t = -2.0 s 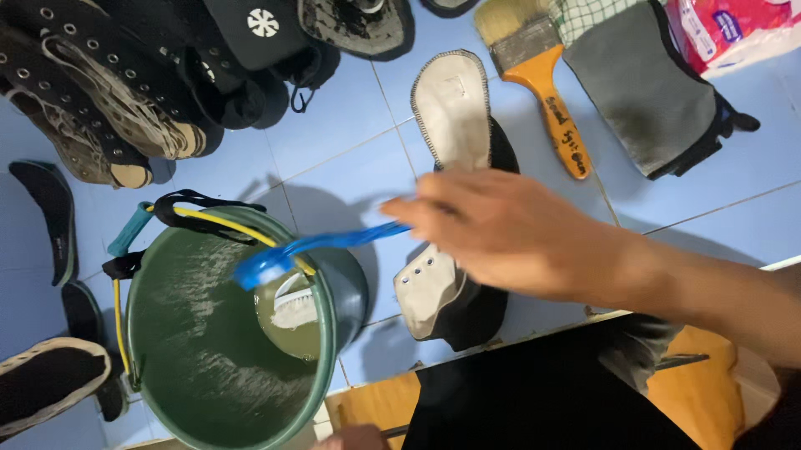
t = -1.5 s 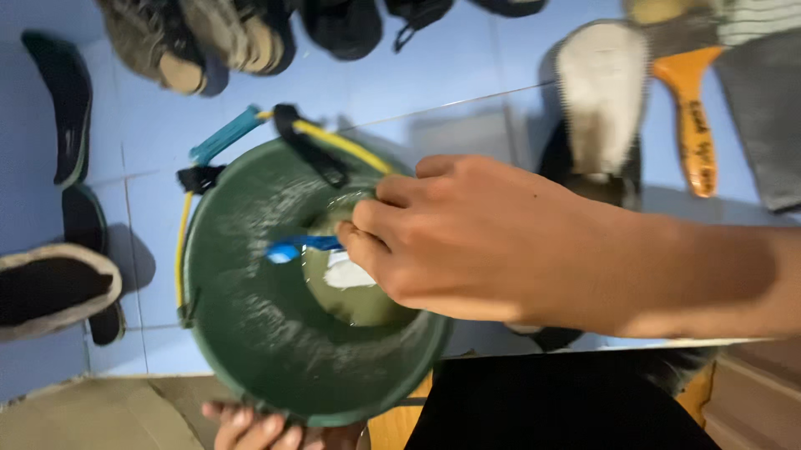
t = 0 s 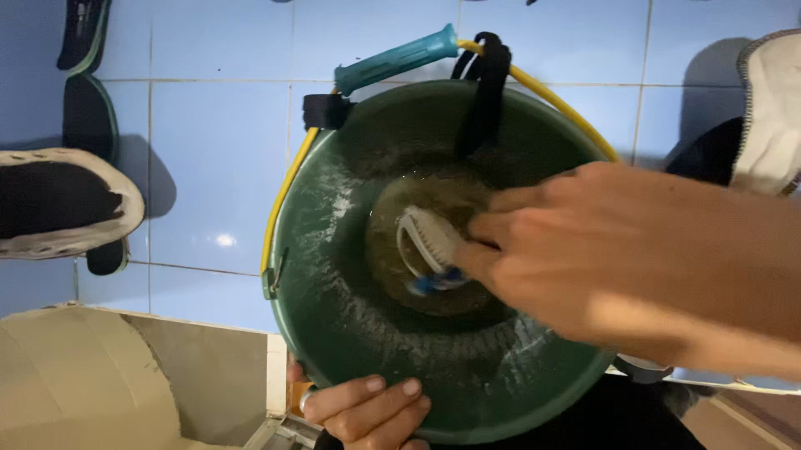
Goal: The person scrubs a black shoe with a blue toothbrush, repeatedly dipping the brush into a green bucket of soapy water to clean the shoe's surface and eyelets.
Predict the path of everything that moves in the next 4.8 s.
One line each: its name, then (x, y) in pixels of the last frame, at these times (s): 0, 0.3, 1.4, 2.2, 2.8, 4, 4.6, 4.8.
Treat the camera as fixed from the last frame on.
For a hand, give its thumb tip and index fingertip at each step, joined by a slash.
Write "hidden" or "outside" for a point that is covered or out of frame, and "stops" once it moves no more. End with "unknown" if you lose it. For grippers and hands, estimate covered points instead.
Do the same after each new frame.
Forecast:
blue toothbrush: (448, 278) (445, 185) (480, 278) (515, 287) (738, 225) (697, 321) (698, 316) (728, 277)
green bucket with yellow handle: (444, 260) (446, 257) (450, 260) (442, 258) (429, 254) stops
black high-top shoe with white tongue lining: (738, 156) (738, 156) (738, 156) (738, 156) (738, 156) (678, 253) (669, 252) (663, 249)
left hand: (405, 438)/(426, 412) (396, 438)/(417, 406) (393, 448)/(420, 406) (397, 449)/(406, 409) outside/(669, 396) (574, 317)/(541, 348) (561, 314)/(531, 346) (556, 311)/(531, 345)
right hand: (527, 277)/(472, 247) (501, 225)/(520, 221) (505, 292)/(496, 272) (570, 314)/(580, 301) outside/(797, 213) (727, 309)/(744, 275) (723, 307)/(744, 281) (756, 278)/(768, 254)

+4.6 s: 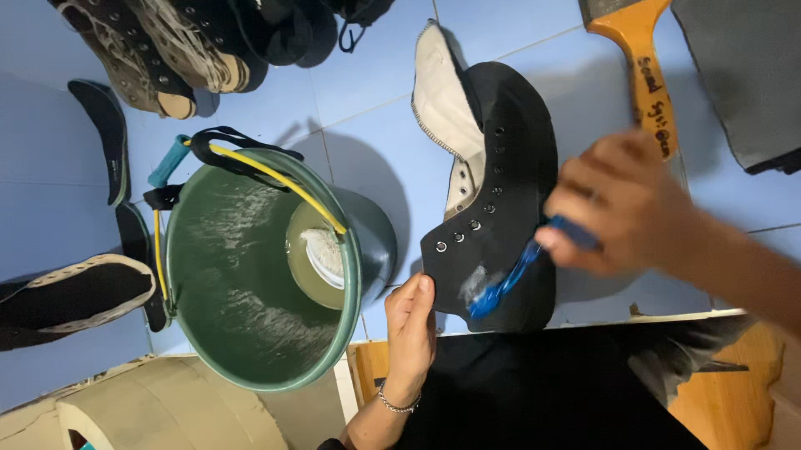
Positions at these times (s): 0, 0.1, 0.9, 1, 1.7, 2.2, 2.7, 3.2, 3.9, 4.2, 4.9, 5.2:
blue toothbrush: (528, 255) (548, 213) (539, 266) (558, 213) (538, 240) (523, 224) (519, 273) (549, 207) (546, 247) (550, 229) (504, 261) (506, 258)
left hand: (426, 283)/(416, 317) (423, 283)/(417, 316) (414, 283)/(416, 315) (416, 283)/(414, 317) (416, 281)/(423, 310) (418, 280)/(410, 314) (413, 275)/(405, 310) (411, 271)/(410, 305) (411, 271)/(413, 306) (410, 271)/(414, 305) (411, 271)/(418, 303) (409, 271)/(422, 300)
right hand: (540, 242)/(564, 213) (561, 208)/(582, 181) (553, 235)/(575, 212) (571, 203)/(587, 187) (564, 202)/(582, 192) (539, 201)/(561, 193) (539, 238)/(562, 225) (566, 198)/(582, 191) (566, 202)/(581, 207) (575, 192)/(588, 197) (532, 219)/(552, 219) (530, 222)/(550, 222)

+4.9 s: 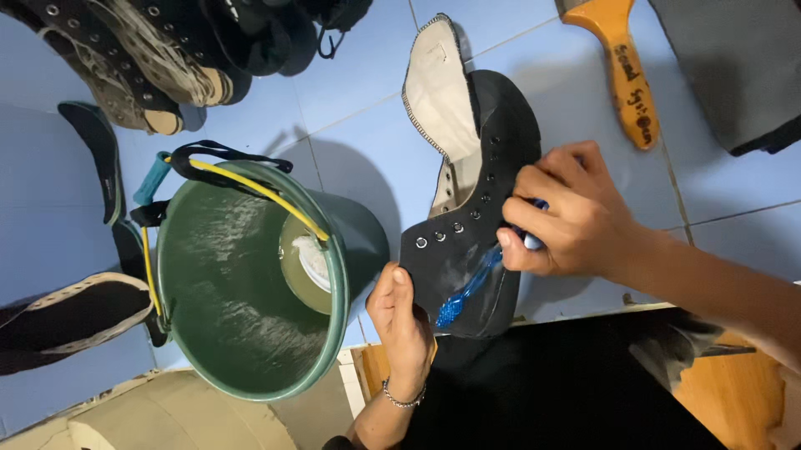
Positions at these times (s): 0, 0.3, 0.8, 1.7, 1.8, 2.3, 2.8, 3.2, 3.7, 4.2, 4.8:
blue toothbrush: (491, 260) (493, 257) (516, 227) (524, 159) (512, 213) (542, 146) (533, 191) (532, 157) (500, 188) (497, 170) (522, 143)
black high-top shoe with white tongue lining: (476, 210) (475, 209) (478, 213) (486, 187) (482, 183) (483, 163) (498, 149) (487, 144) (471, 156) stops
left hand: (400, 275)/(409, 306) (397, 276)/(413, 303) (405, 275)/(417, 302) (397, 210)/(391, 259) (399, 201)/(391, 254) (396, 155)/(412, 200) (440, 139)/(446, 179) (430, 158)/(437, 189) (427, 159)/(434, 190) (421, 162)/(428, 195) (414, 167)/(420, 202)
right hand: (516, 217)/(536, 216) (513, 220)/(534, 219) (531, 193)/(554, 192) (546, 125)/(564, 127) (542, 151)/(559, 152) (560, 110)/(577, 124) (552, 141)/(557, 152) (541, 128)/(557, 130) (510, 134)/(534, 121) (500, 126)/(512, 95) (530, 105)/(548, 97)

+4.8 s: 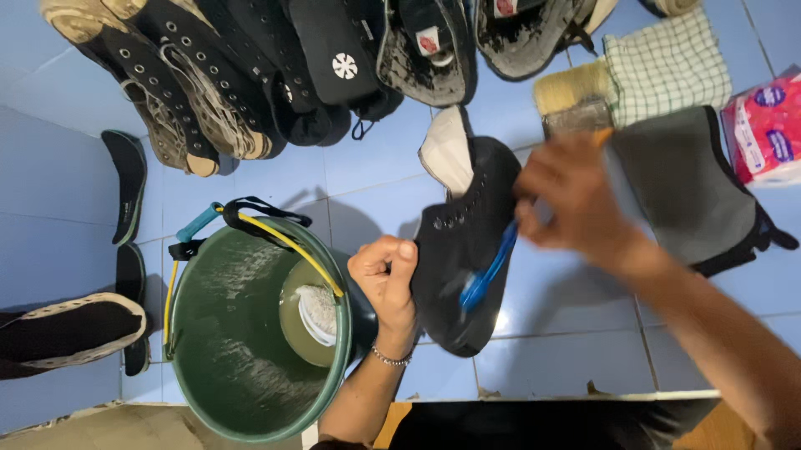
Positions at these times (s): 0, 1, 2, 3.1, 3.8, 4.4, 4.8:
blue toothbrush: (507, 240) (485, 261) (495, 261) (516, 224) (512, 219) (508, 215) (500, 238)
black high-top shoe with white tongue lining: (466, 240) (467, 240) (458, 237) (484, 238) (481, 239) (471, 235) (464, 234)
left hand: (417, 247)/(417, 275) (420, 251)/(418, 276) (380, 249)/(395, 280) (453, 247)/(454, 269) (435, 237)/(439, 262) (403, 232)/(414, 256) (386, 232)/(403, 258)
right hand: (515, 213)/(530, 208) (500, 221)/(503, 208) (503, 223)/(511, 221) (522, 209)/(536, 191) (529, 188)/(535, 181) (524, 185)/(533, 185) (511, 197)/(520, 199)

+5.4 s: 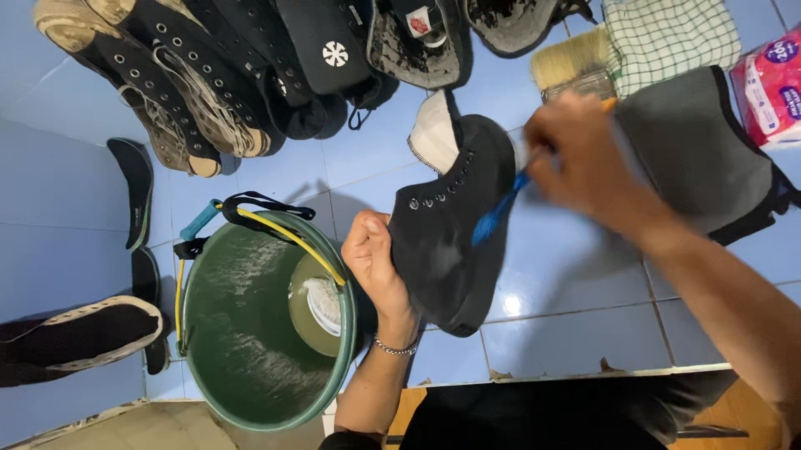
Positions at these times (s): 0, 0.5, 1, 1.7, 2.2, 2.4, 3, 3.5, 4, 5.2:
blue toothbrush: (514, 188) (512, 180) (487, 209) (550, 164) (559, 246) (544, 236) (527, 257) (545, 237) (543, 236) (531, 278)
black high-top shoe with white tongue lining: (456, 219) (452, 221) (450, 219) (494, 235) (509, 236) (500, 237) (473, 228) (478, 224) stops
left hand: (370, 224)/(393, 250) (356, 224)/(383, 248) (362, 227)/(389, 251) (452, 293)/(456, 308) (513, 278)/(497, 311) (472, 273)/(481, 300) (465, 254)/(463, 291) (462, 255)/(464, 282) (454, 267)/(466, 282) (458, 247)/(446, 281)
right hand: (533, 156)/(538, 156) (525, 158)/(529, 152) (505, 171)/(517, 175) (561, 213)/(547, 222) (564, 283)/(566, 312) (548, 268)/(542, 294) (534, 292)/(546, 290) (554, 272)/(569, 274) (555, 274)/(575, 276) (568, 276)/(577, 275)

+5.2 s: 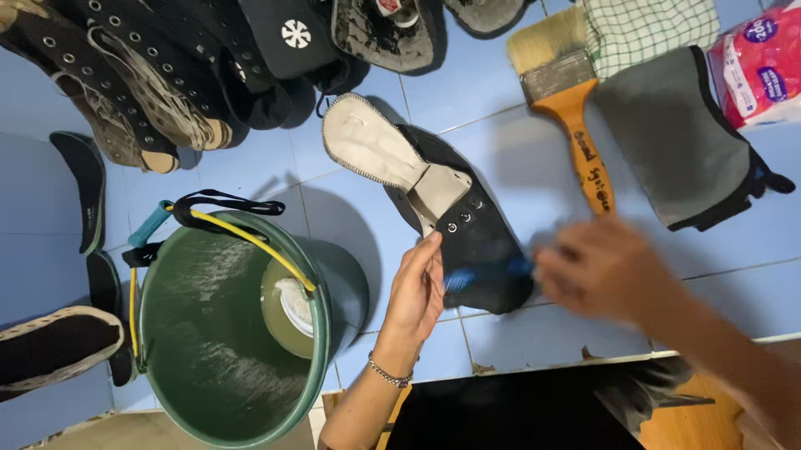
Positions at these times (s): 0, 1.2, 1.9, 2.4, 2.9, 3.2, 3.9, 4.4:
blue toothbrush: (511, 269) (504, 276) (512, 230) (522, 200) (523, 190) (534, 188) (502, 271) (539, 243)
left hand: (436, 240)/(424, 276) (440, 253)/(446, 271) (439, 252)/(444, 260) (430, 246)/(461, 222) (424, 250)/(461, 228) (421, 247)/(464, 224) (410, 248)/(466, 226) (432, 251)/(464, 233)
right hand: (547, 266)/(556, 265) (516, 263)/(554, 252) (521, 226)/(557, 216) (527, 199)/(560, 202) (534, 198)/(559, 204) (543, 195)/(565, 202) (518, 257)/(556, 251) (548, 235)/(585, 231)

